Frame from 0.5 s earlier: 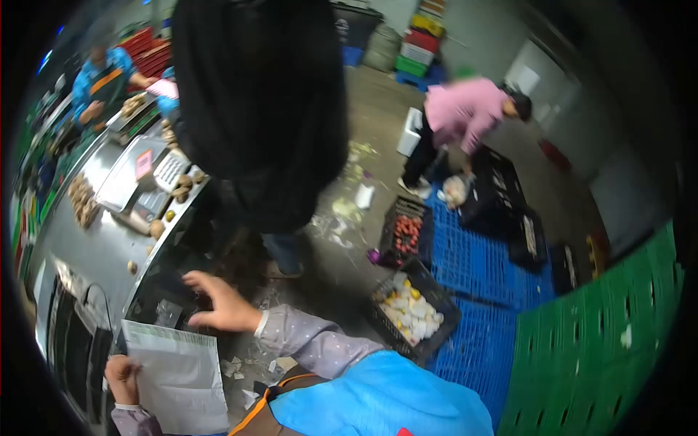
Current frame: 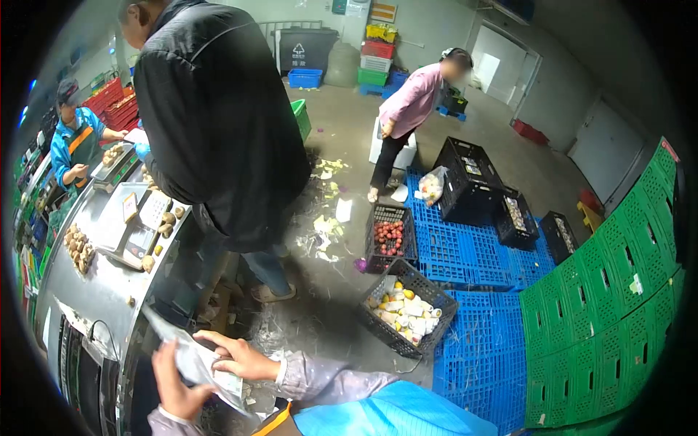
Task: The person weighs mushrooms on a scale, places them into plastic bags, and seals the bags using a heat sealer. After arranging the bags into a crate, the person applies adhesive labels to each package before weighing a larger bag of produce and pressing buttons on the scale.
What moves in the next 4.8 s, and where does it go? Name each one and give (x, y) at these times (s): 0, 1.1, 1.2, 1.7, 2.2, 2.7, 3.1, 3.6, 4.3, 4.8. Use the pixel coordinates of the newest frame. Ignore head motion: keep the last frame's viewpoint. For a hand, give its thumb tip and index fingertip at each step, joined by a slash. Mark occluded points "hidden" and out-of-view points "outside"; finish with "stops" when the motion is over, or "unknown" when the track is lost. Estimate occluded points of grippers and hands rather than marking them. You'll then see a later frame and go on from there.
white sheet of adhesive labels: (199, 362) outside outside hidden hidden hidden hidden hidden hidden hidden
left hand: (211, 388)/(171, 342) outside outside unknown
right hand: (222, 369)/(196, 337) (184, 429)/(172, 425) outside unknown

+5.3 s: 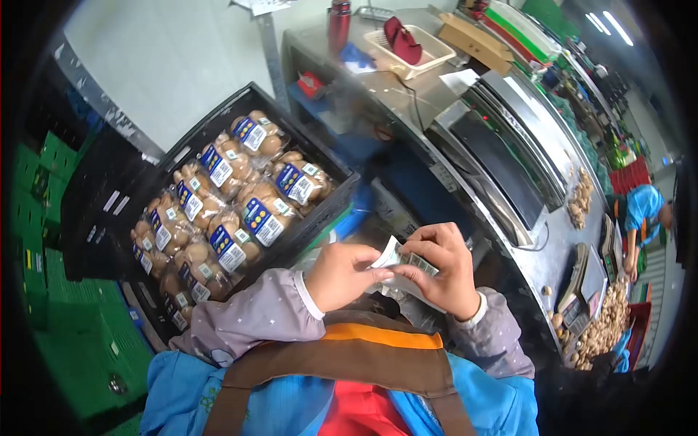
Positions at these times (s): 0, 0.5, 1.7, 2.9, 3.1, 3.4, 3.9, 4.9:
white sheet of adhesive labels: (399, 264) (355, 270) (278, 275) (344, 274) (353, 269) (383, 256) (325, 274) (234, 331)
left hand: (388, 277)/(387, 266) (339, 272)/(337, 259) (263, 284)/(254, 269) (322, 244)/(322, 246) (328, 240)/(326, 244) (369, 262)/(373, 251) (311, 270)/(311, 272) (229, 339)/(229, 343)
right hand: (404, 263)/(409, 250) (360, 249)/(357, 245) (274, 173)/(281, 167) (364, 261)/(368, 256) (380, 271)/(387, 241) (396, 261)/(403, 216) (335, 261)/(312, 257) (198, 234)/(197, 217)

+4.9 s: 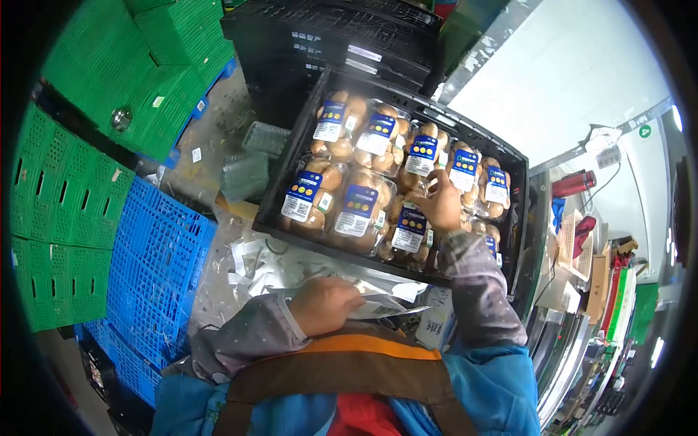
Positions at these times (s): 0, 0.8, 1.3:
white sheet of adhesive labels: (376, 305) (311, 283) (308, 272)
left hand: (361, 304)/(352, 303) (279, 279)/(279, 278) (295, 280)/(295, 271)
right hand: (410, 192)/(425, 184) (341, 216)/(347, 197) (325, 278)/(314, 256)

